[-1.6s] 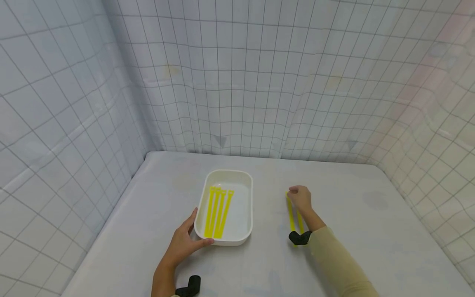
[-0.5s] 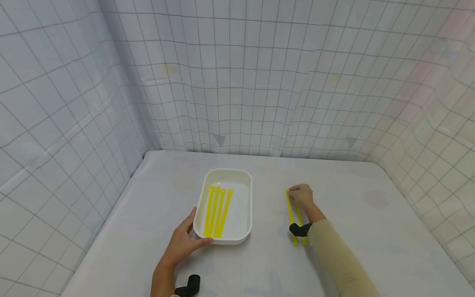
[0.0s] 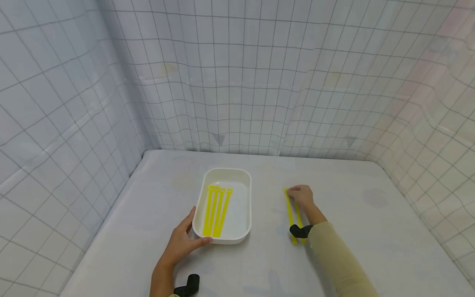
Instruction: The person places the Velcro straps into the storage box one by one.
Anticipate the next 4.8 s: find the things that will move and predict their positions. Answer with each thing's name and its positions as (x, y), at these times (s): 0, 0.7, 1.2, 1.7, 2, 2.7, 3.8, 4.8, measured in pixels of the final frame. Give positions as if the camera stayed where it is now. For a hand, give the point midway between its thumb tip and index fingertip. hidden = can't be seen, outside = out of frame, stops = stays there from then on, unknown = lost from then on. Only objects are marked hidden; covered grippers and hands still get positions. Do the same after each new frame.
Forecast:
yellow Velcro strap: (290, 216) (290, 216) (290, 216) (291, 215) (292, 214) (294, 214) (297, 214) (283, 191)
right hand: (281, 191) (283, 189) (284, 189) (286, 187) (289, 186) (294, 187) (298, 185) (288, 165)

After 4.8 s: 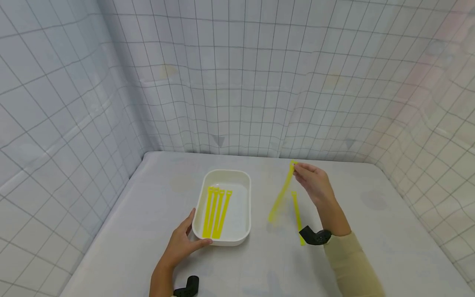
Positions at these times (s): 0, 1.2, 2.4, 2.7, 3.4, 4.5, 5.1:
yellow Velcro strap: (283, 192) (237, 205) (230, 211) (229, 211) (230, 212) stops
right hand: (287, 167) (239, 177) (229, 185) stops

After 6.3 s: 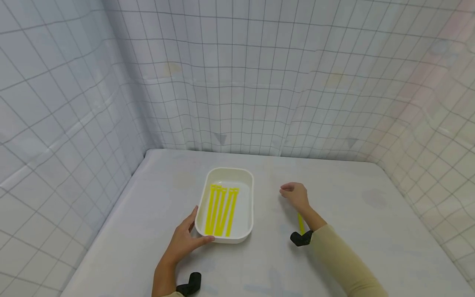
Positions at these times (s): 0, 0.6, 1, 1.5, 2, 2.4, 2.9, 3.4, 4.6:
yellow Velcro strap: (301, 218) (301, 218) (301, 218) (306, 213) (306, 212) (307, 213) (302, 213) (307, 210) (322, 208)
right hand: (273, 190) (291, 187) (290, 189) (288, 191) (288, 193) (290, 192) (293, 192) (299, 190) (307, 187)

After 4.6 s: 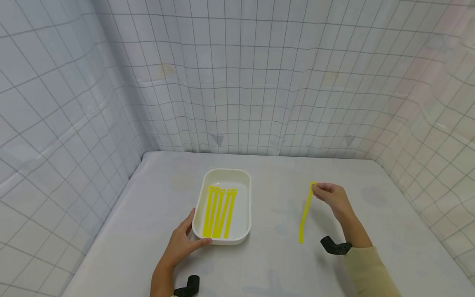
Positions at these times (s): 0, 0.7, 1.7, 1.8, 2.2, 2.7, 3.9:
yellow Velcro strap: (305, 213) (307, 214) (293, 190) (286, 185) (256, 191) (242, 209) (241, 210)
right hand: (305, 186) (308, 189) (297, 167) (291, 162) (259, 166) (243, 183) (238, 184)

